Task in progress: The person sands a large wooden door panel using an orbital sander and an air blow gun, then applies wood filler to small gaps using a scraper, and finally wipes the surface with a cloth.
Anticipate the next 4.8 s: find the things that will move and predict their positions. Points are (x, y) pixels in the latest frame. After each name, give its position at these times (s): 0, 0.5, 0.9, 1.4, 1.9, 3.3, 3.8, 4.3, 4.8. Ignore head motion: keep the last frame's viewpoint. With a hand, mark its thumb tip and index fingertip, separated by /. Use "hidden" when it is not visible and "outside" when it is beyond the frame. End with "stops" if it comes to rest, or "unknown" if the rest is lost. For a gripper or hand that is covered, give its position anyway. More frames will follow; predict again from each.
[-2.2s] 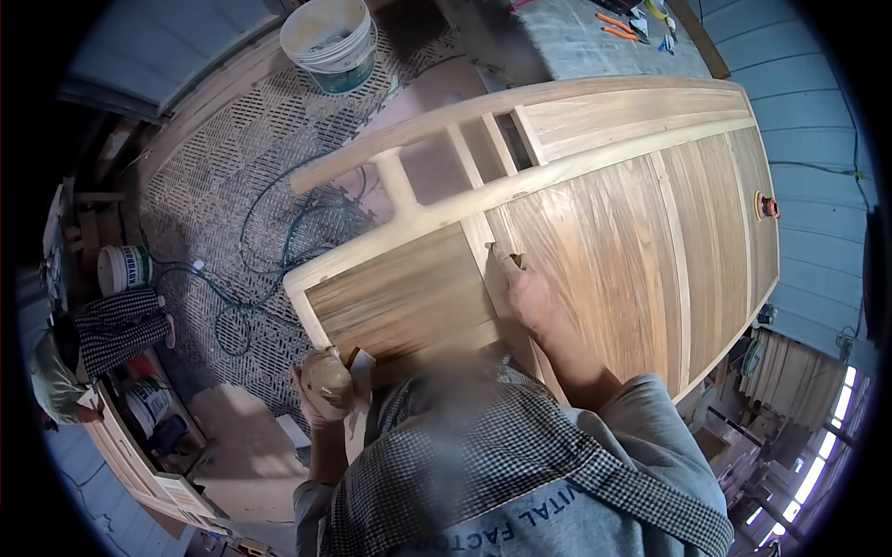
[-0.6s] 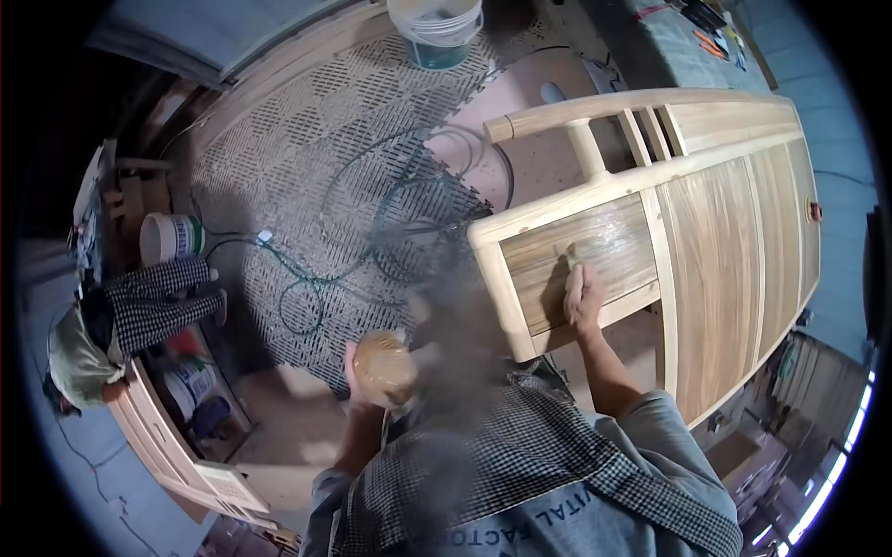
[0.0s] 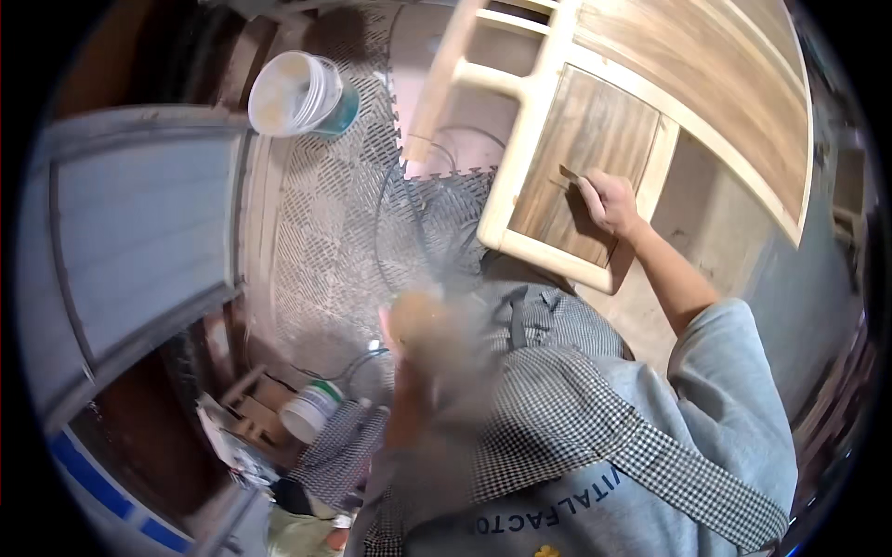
plastic bag of tan wood filler: (417, 323) (416, 151) (520, 112) (531, 92) (532, 87) (521, 81) (525, 78) (531, 100) (519, 78)
small narrow filler scraper: (570, 175) (557, 216) (479, 259) (490, 231) (487, 226) (486, 225) (488, 223) (486, 223) (483, 229)
left hand: (376, 312)/(418, 295) (396, 104)/(444, 117) (538, 73)/(556, 114) (552, 65)/(568, 99) (552, 63)/(570, 97) (542, 52)/(561, 93) (544, 54)/(559, 89) (551, 116)/(544, 107) (539, 50)/(557, 88)
right hand: (586, 182)/(590, 190) (568, 225)/(557, 224) (474, 273)/(477, 266) (470, 231)/(493, 240) (468, 228)/(489, 236) (465, 241)/(489, 240) (459, 228)/(485, 232) (466, 241)/(487, 239) (486, 251)/(489, 233)

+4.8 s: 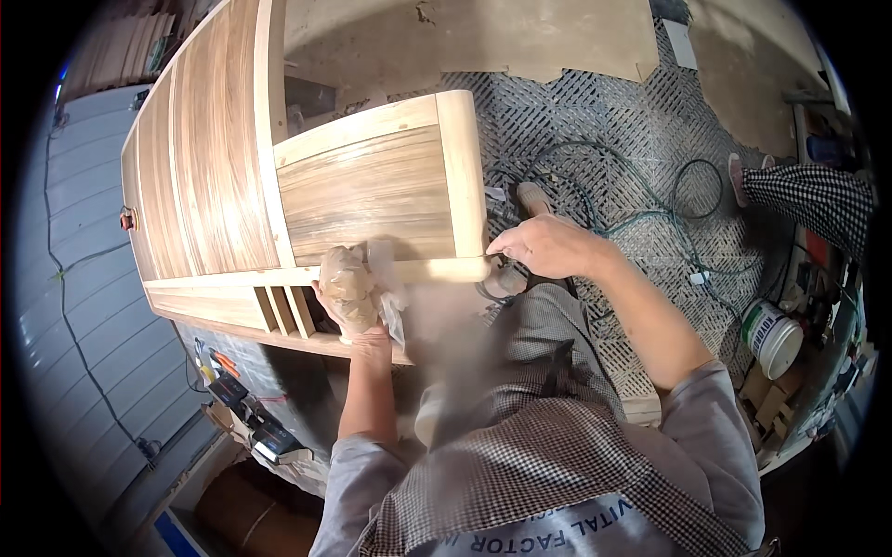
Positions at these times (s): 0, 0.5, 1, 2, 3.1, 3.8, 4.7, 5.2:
plastic bag of tan wood filler: (348, 285) (362, 296) (425, 422) (378, 456) (274, 390) (263, 385) (256, 386) (252, 387)
small narrow filler scraper: (498, 256) (513, 254) (534, 184) hidden (291, 320) (274, 346) hidden hidden
left hand: (315, 285)/(338, 250) (325, 298)/(346, 268) (401, 419)/(417, 393) (372, 457)/(373, 440) (269, 386)/(276, 375) (269, 383)/(269, 379) (228, 374)/(227, 368) (233, 353)/(233, 349)
right hand: (513, 250)/(496, 252) (531, 250)/(519, 247) (505, 218)/(530, 219) outside (286, 332)/(296, 330) (269, 337)/(278, 332) (221, 318)/(211, 320) (223, 316)/(223, 310)

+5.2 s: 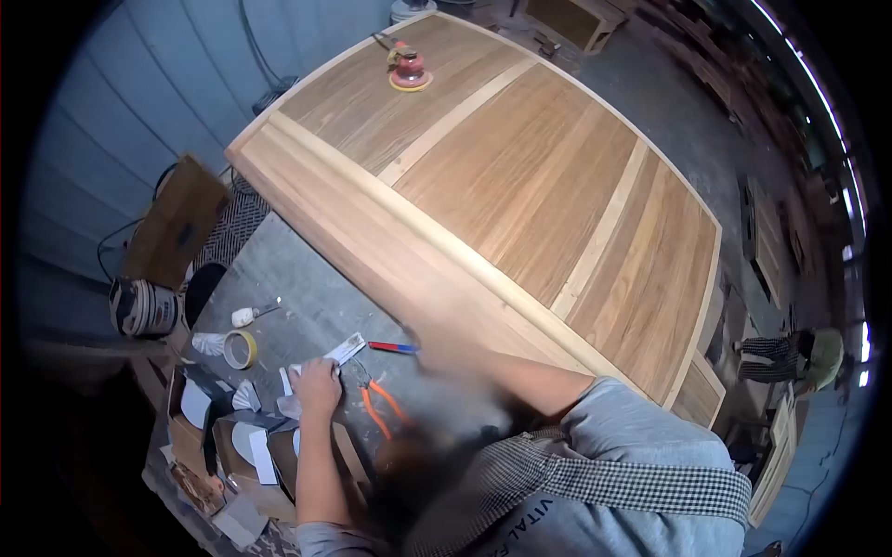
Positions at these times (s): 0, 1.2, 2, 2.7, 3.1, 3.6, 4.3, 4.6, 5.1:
folded white sandpaper disc: (291, 376) (516, 425) (534, 426) (478, 334) (406, 187) (374, 187) (514, 307) (564, 349) (611, 386)
blue and red flat stick: (392, 347) (524, 395) (541, 399) (496, 375) (436, 215) hidden hidden hidden hidden
left hand: (330, 370)/(331, 363) (498, 405)/(491, 384) (518, 412)/(516, 400) (455, 316)/(458, 316) (443, 284)/(437, 280) (438, 288)/(435, 294) (400, 280)/(395, 283) (398, 272)/(392, 282) (399, 270)/(395, 288)
right hand: (427, 345)/(414, 331) (495, 411)/(484, 388) (506, 423)/(495, 400) (466, 330)/(463, 317) (411, 192)/(408, 183) (395, 195)/(391, 194) (516, 313)/(512, 311) (568, 358)/(557, 346) (614, 392)/(602, 383)

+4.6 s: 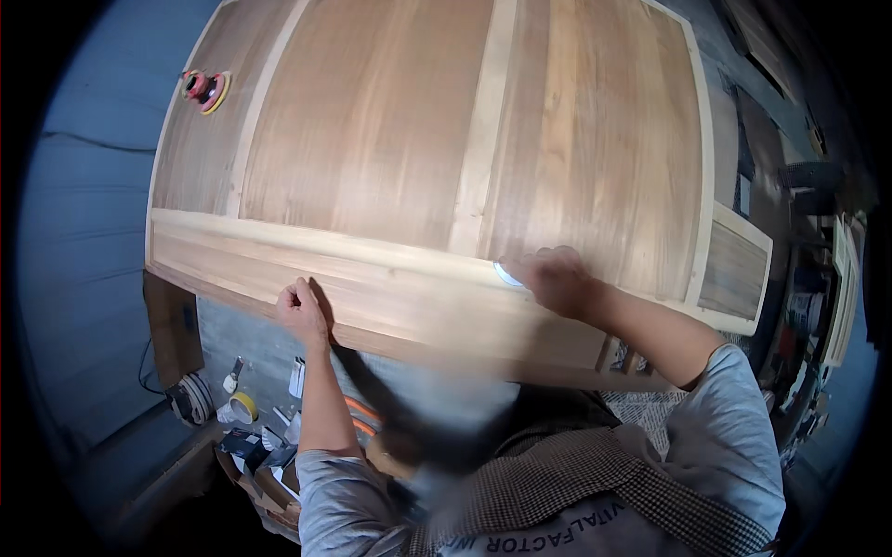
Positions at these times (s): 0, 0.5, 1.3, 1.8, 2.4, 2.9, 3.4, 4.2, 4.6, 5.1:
folded white sandpaper disc: (507, 274) (598, 286) (651, 308) (682, 321) (691, 322) (698, 322) (729, 334) (715, 336) (733, 335) (721, 340)
left hand: (300, 281)/(305, 290) (296, 281)/(313, 292) (567, 335)/(561, 333) (561, 339)/(556, 340) (553, 338)/(547, 341) (616, 331)/(603, 328) (683, 278)/(671, 269) (679, 279)/(669, 271) (675, 277)/(663, 270) (686, 279)/(677, 269)
right hand: (528, 273)/(509, 263) (619, 286)/(597, 280) (598, 298)/(594, 297) (691, 325)/(684, 312) (652, 313)/(643, 301) (704, 332)/(699, 315) (732, 333)/(730, 325) (717, 339)/(714, 332) (733, 336)/(734, 328) (724, 337)/(720, 332)

